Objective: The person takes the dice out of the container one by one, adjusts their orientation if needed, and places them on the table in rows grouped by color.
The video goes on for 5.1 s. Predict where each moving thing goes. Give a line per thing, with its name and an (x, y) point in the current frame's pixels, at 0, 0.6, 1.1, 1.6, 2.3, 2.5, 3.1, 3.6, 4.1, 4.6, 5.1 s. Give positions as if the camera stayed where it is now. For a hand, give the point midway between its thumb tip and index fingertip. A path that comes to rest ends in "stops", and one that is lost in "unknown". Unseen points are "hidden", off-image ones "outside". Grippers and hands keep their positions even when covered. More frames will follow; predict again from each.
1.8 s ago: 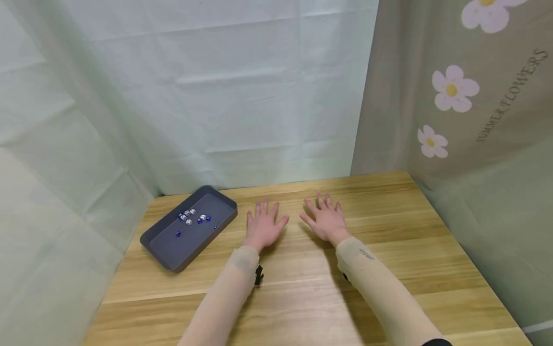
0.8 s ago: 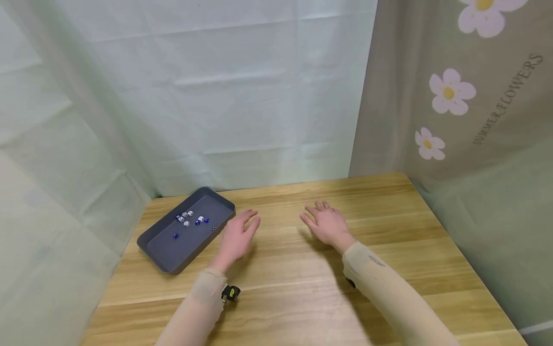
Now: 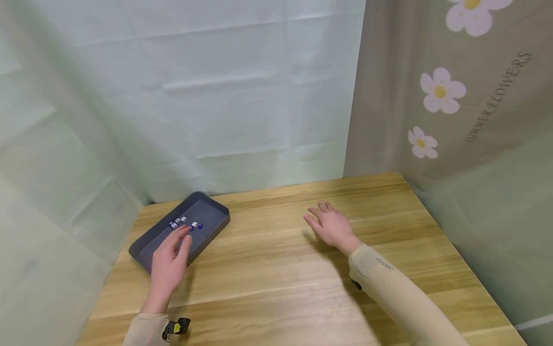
dark gray rectangular tray: (180, 235) (180, 235) (179, 238) (178, 238) (192, 236) (203, 235) (239, 230) (259, 227) (263, 225) stops
blue die: (208, 235) (208, 235) (208, 235) (207, 235) (218, 236) (228, 239) (258, 242) (273, 243) stops
blue die: (200, 226) (200, 226) (200, 226) (199, 227) (212, 227) (222, 227) (255, 228) (273, 228) (276, 227) stops
left hand: (179, 233) (133, 257) (134, 266) (133, 269) (146, 264) (155, 259) (188, 247) (206, 237) (212, 231) stops
right hand: (298, 213) (303, 215) (304, 216) (306, 218) (309, 216) (310, 215) (313, 214) (311, 214) (307, 212) (301, 212) (291, 218)

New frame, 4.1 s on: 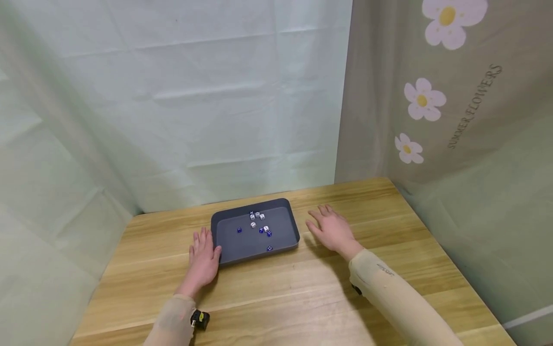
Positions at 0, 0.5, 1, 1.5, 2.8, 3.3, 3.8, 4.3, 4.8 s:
blue die: (270, 249) (270, 249) (270, 249) (270, 249) (269, 246) (270, 246) (270, 246) (271, 242) (281, 233)
right hand: (299, 218) (293, 218) (284, 223) (265, 241) (261, 249) (262, 248) (262, 248) (261, 245) (270, 236)

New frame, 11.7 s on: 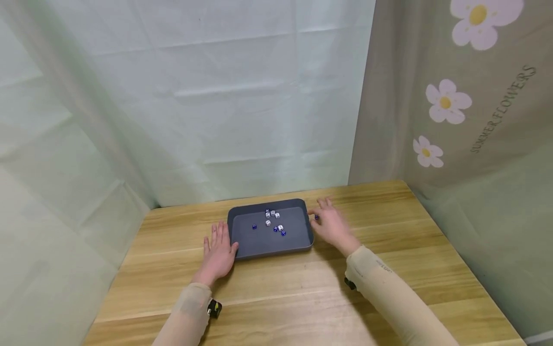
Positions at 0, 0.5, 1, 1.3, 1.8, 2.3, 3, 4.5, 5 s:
blue die: (283, 233) (283, 233) (283, 233) (283, 233) (283, 233) (284, 233) (284, 234) (285, 234) (305, 213)
right hand: (300, 217) (294, 223) (286, 228) (279, 231) (274, 234) (275, 236) (275, 237) (277, 234) (297, 216)

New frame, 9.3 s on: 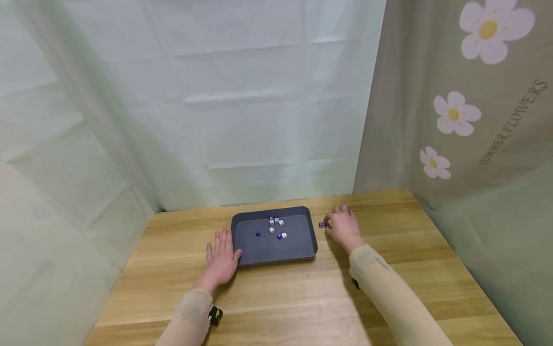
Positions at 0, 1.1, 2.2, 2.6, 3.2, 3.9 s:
right hand: (318, 226) (319, 224) (303, 221) (296, 224) (278, 234) (270, 235)

